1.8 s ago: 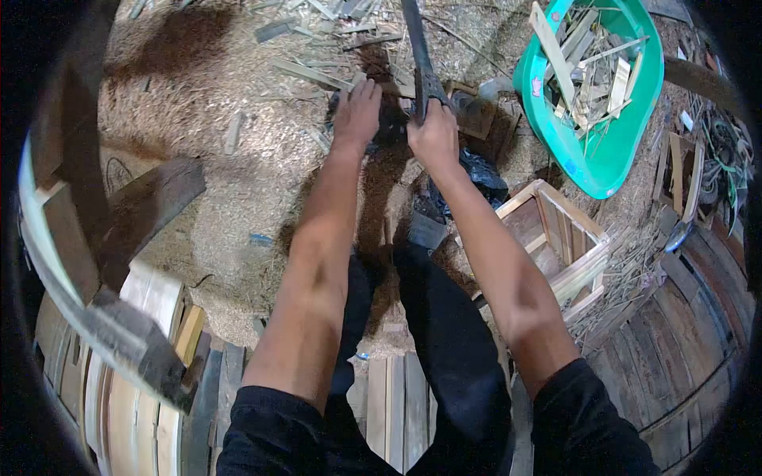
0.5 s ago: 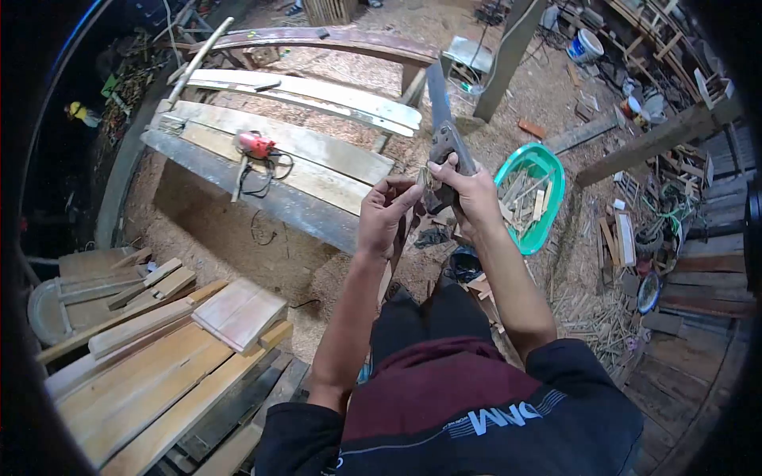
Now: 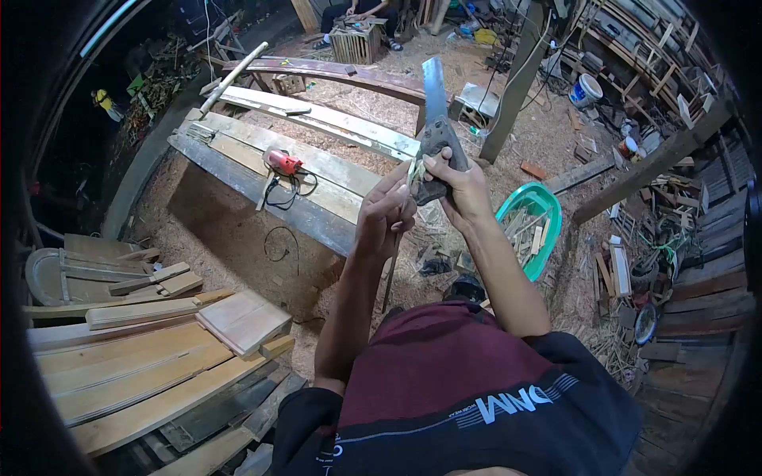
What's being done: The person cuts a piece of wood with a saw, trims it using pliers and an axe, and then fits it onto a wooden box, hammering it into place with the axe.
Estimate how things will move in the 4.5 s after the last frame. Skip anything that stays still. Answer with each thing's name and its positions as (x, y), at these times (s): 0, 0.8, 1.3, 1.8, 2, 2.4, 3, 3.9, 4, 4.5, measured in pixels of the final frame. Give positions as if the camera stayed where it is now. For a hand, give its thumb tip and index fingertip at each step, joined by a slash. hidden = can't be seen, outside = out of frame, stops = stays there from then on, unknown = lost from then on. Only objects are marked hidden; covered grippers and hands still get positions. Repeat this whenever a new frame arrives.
hand saw: (438, 129) (444, 111) (437, 92) (391, 99) (382, 104) (366, 111) (381, 116) (411, 208) (409, 212) (404, 210)
thin greenish wooden slat: (401, 220) (337, 208) (341, 174) (358, 187) (354, 186) (348, 188) (342, 182) (370, 193) stops
left hand: (403, 188)/(414, 162) (313, 160)/(328, 151) (331, 175)/(345, 163) (357, 193)/(353, 169) (352, 192)/(346, 169) (344, 193)/(339, 171) (335, 185)/(331, 174) (384, 202)/(389, 195) (388, 207)/(389, 196) (392, 211)/(391, 195)
right hand: (429, 160)/(443, 155) (412, 160)/(431, 155) (403, 143)/(420, 142) (370, 157)/(384, 156) (364, 151)/(379, 153) (351, 160)/(368, 161) (401, 142)/(386, 163) (416, 219)/(421, 228) (414, 222)/(418, 231) (408, 218)/(413, 229)

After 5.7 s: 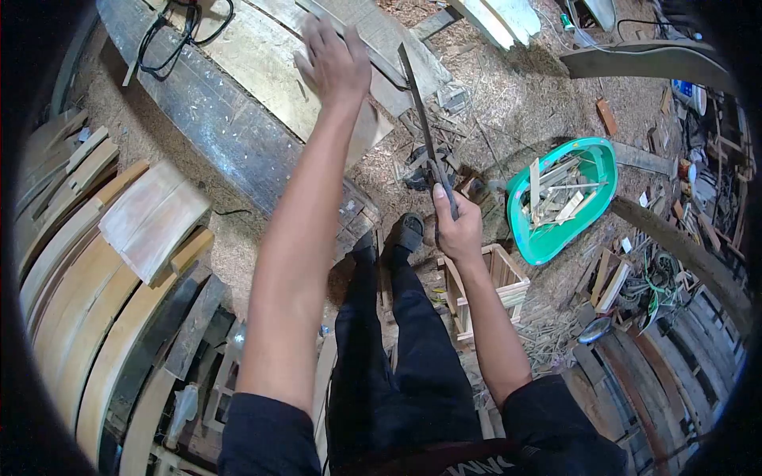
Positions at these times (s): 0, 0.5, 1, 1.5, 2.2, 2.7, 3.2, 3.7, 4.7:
hand saw: (431, 152) (431, 149) (429, 151) (425, 128) (426, 139) (423, 124) (437, 117) (434, 112) (441, 130)
thin greenish wooden slat: (355, 44) (358, 48) (358, 52) (359, 51) (360, 49) (358, 40) (389, 32) (390, 25) (384, 21)
right hand: (437, 191)/(439, 215) (440, 191)/(441, 216) (433, 188)/(434, 210) (432, 168)/(431, 188) (432, 180)/(432, 201) (429, 159)/(429, 182) (436, 156)/(434, 182) (439, 156)/(437, 182) (448, 172)/(448, 199)

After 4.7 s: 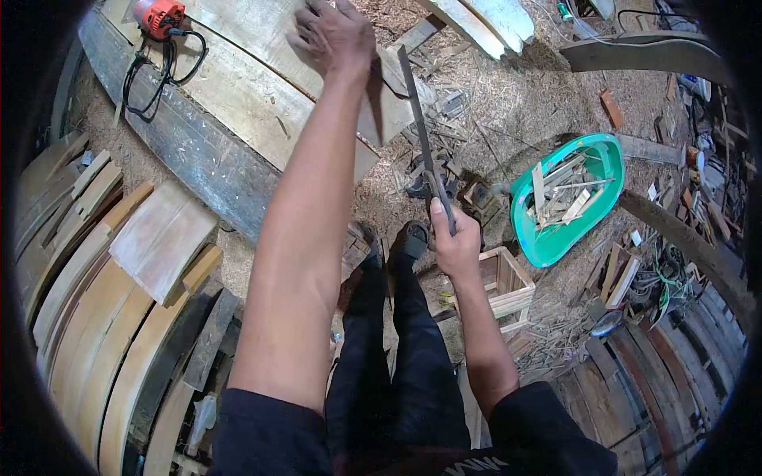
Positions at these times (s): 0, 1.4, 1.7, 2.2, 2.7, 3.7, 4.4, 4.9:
hand saw: (427, 159) (428, 162) (429, 166) (423, 129) (432, 159) (428, 150) (427, 132) (433, 167)
right hand: (435, 205)/(437, 230) (433, 203)/(432, 229) (432, 201)/(431, 224) (432, 169)/(432, 197) (437, 202)/(435, 226) (434, 189)/(433, 215) (438, 179)/(438, 209) (437, 203)/(435, 227)

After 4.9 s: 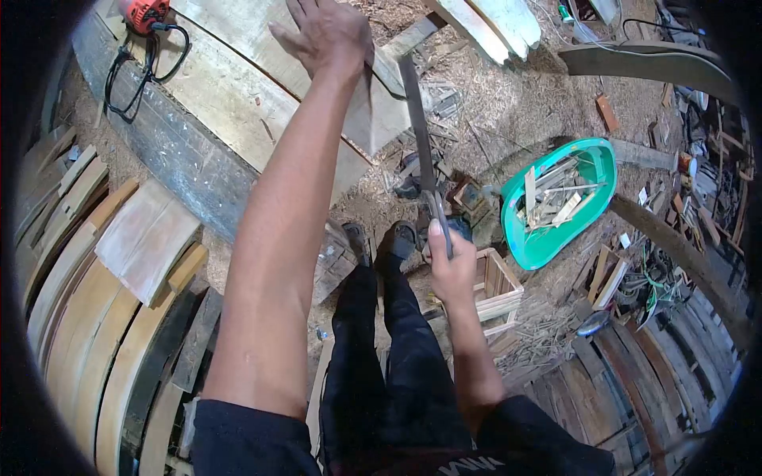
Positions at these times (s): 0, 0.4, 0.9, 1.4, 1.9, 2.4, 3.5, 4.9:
hand saw: (427, 178) (425, 162) (427, 168) (433, 187) (428, 151) (434, 177) (428, 157) (438, 196)
left hand: (335, 2)/outside outside (356, 11)/outside unknown
right hand: (431, 217)/(427, 241) (428, 207)/(431, 238) (430, 214)/(432, 242) (438, 223)/(434, 248) (439, 199)/(437, 224) (442, 220)/(436, 248) (437, 205)/(436, 233) (442, 232)/(435, 256)

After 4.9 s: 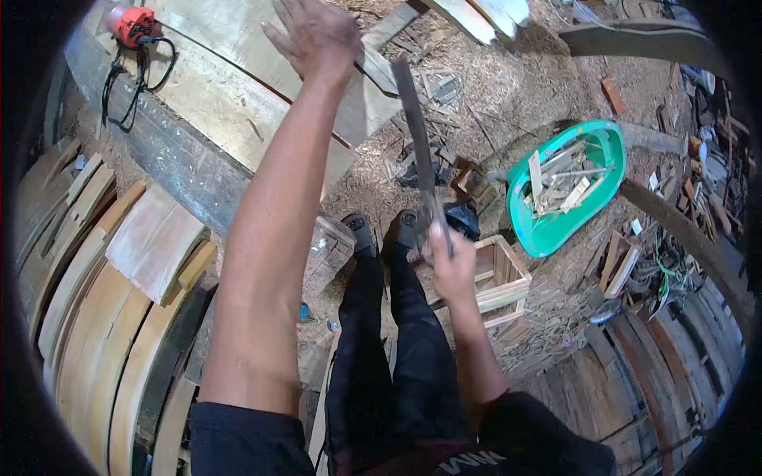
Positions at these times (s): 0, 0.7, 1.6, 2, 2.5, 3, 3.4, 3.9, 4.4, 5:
hand saw: (426, 184) (470, 185) (579, 373) (593, 427) (568, 436) (558, 419) (551, 409) (515, 378) (483, 366) (490, 358)
thin greenish wooden slat: (341, 40) (339, 37) (372, 327) (497, 427) (519, 426) (517, 421) (511, 416) (500, 347) (502, 315) (497, 306)
left hand: (323, 6)/outside (325, 3)/outside (256, 238)/(253, 218) (415, 407)/(413, 384) (471, 416)/(474, 408) (482, 419)/(481, 419) (476, 423)/(478, 423) (479, 360)/(474, 356) (481, 326)/(478, 321) (471, 316)/(467, 317)
right hand: (432, 222)/(427, 246) (449, 225)/(444, 242) (490, 410)/(495, 385) (548, 444)/(548, 432) (547, 442)/(549, 435) (542, 425)/(541, 420) (539, 412)/(537, 408) (504, 384)/(498, 380) (473, 373)/(467, 373) (478, 365)/(474, 363)

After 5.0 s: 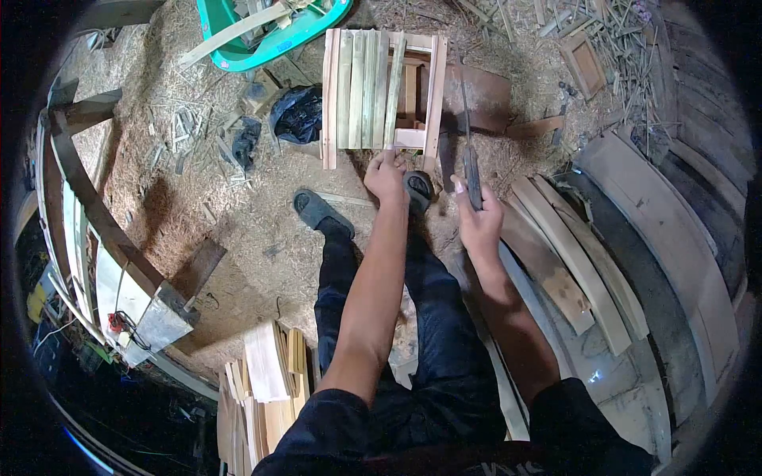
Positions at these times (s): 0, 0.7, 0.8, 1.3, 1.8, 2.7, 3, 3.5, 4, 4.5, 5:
hand saw: (469, 149) (464, 152) (463, 152) (471, 153) (468, 145) (495, 152) (447, 175) (465, 207) (449, 182) (439, 193) (439, 193)
thin greenish wooden slat: (394, 90) (392, 89) (392, 89) (392, 90) (391, 89) (360, 107) (345, 196) (395, 217) (402, 172) (419, 170) (299, 112)
left hand: (389, 145)/(391, 150) (388, 144)/(395, 147) (388, 146)/(394, 148) (387, 151)/(394, 149) (380, 147)/(383, 142) (379, 120)/(371, 116) (356, 195)/(354, 193) (388, 229)/(383, 224) (398, 190)/(390, 184) (415, 181)/(413, 173) (309, 107)/(305, 96)
right hand: (460, 185)/(459, 187) (456, 190)/(457, 192) (456, 190)/(457, 192) (462, 191)/(463, 192) (458, 185)/(457, 181) (471, 190)/(469, 186) (435, 202)/(436, 207) (453, 227)/(455, 229) (427, 200)/(436, 198) (461, 125)/(466, 130) (422, 115)/(430, 112)

